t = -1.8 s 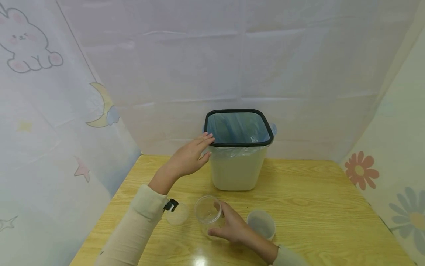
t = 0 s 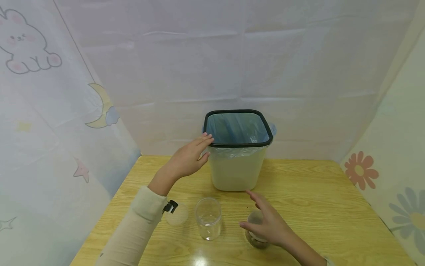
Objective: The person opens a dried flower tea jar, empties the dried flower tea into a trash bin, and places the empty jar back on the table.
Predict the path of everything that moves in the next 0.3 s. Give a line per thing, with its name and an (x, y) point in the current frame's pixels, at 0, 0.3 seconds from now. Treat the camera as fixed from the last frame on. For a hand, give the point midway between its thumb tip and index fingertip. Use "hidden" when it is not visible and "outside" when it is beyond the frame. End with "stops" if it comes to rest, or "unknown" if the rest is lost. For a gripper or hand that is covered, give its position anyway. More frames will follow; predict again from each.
right hand: (246, 206) (255, 210)

